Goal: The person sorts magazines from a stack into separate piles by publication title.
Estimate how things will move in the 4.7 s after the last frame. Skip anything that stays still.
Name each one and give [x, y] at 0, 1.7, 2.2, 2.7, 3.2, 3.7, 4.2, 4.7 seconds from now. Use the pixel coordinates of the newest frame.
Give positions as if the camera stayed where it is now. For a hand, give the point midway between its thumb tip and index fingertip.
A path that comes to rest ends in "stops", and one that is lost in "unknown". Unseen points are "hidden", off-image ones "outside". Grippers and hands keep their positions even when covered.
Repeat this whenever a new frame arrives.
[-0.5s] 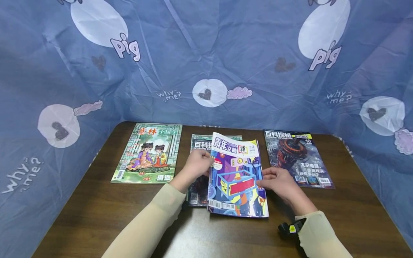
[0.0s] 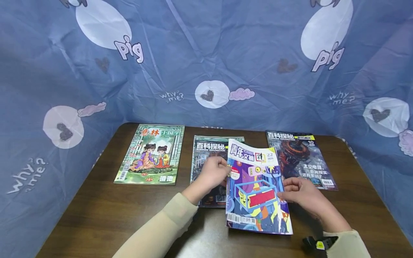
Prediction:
purple illustrated magazine: [257, 186] [297, 216] [295, 219] [284, 220] stops
left hand: [227, 167] [265, 211] [262, 219] [258, 212] [254, 200] [240, 178] [216, 165] [197, 165]

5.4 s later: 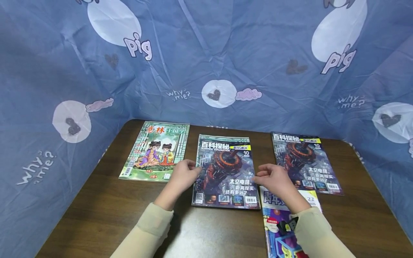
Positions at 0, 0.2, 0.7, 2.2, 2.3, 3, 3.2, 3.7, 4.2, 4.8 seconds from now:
dark science magazine with red structure: [226, 173] [226, 173] [226, 174] [233, 166] [236, 164] [255, 163] [263, 164] [285, 162] [300, 162] [308, 161]
left hand: [197, 164] [198, 164] [196, 165] [201, 168] [204, 169] [224, 165] [231, 165] [250, 158] [266, 159] [278, 163]
right hand: [251, 171] [250, 172] [248, 173] [253, 167] [255, 166] [274, 164] [281, 165] [300, 164] [312, 165] [322, 164]

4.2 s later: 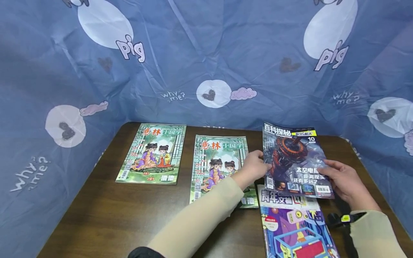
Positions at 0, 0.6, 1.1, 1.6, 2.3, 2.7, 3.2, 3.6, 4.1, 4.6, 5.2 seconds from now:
dark science magazine with red structure: [295, 160] [304, 159] [306, 160] [304, 160] [301, 163] stops
green magazine with two cartoon girls: [220, 168] [220, 168] [220, 168] [220, 168] [220, 168] [220, 168] [220, 168] [220, 168] [220, 168] [209, 172] [208, 173]
left hand: [263, 158] [275, 161] unknown
right hand: [309, 162] [319, 161] [325, 159] [327, 164] [313, 145] [292, 143] [269, 151] [258, 158] [251, 162] [246, 168] [246, 168]

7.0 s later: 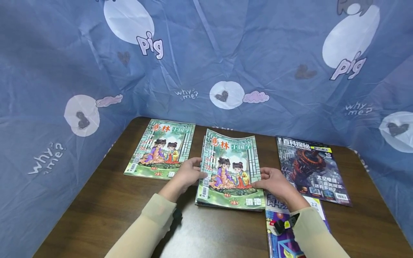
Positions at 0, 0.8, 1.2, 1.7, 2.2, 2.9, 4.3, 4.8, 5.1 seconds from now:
green magazine with two cartoon girls: [229, 171] [216, 161] [203, 157] [185, 155] [173, 152] [166, 150] stops
left hand: [204, 165] [189, 157] [177, 153] [162, 152] [152, 151] [145, 148] [154, 146] [173, 146] [184, 150]
right hand: [251, 175] [239, 164] [226, 160] [209, 157] [197, 155] [189, 155] [203, 150] [227, 147] [240, 150]

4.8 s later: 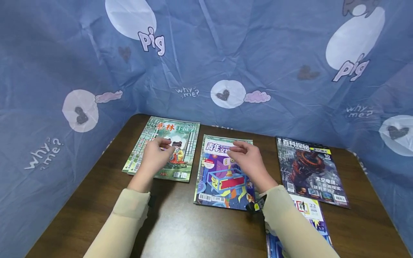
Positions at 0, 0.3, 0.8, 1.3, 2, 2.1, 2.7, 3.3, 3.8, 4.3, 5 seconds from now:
purple illustrated magazine: [226, 173] [226, 173] [226, 173] [226, 173] [232, 174] [231, 174] [231, 174] [232, 173] [232, 173] [232, 172] [237, 167]
left hand: [172, 144] [184, 149] [193, 155] [199, 157] [203, 159] [203, 159] [204, 158] [204, 160] [205, 165] [205, 164] [209, 162]
right hand: [227, 146] [240, 149] [254, 155] [254, 159] [250, 162] stops

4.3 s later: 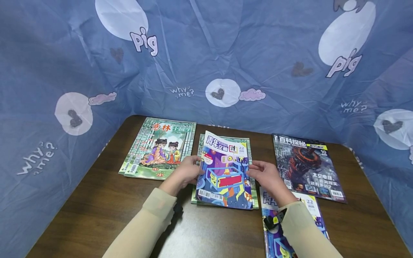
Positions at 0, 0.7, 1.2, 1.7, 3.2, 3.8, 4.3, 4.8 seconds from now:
purple illustrated magazine: [225, 171] [230, 166] [241, 173] [256, 184] [297, 215] [303, 222] [302, 225] [301, 226]
left hand: [202, 164] [206, 161] [217, 168] [229, 179] [265, 217] [270, 228] [264, 232] [260, 229]
right hand: [246, 164] [246, 163] [257, 170] [272, 181] [308, 218] [317, 227] [317, 231] unknown

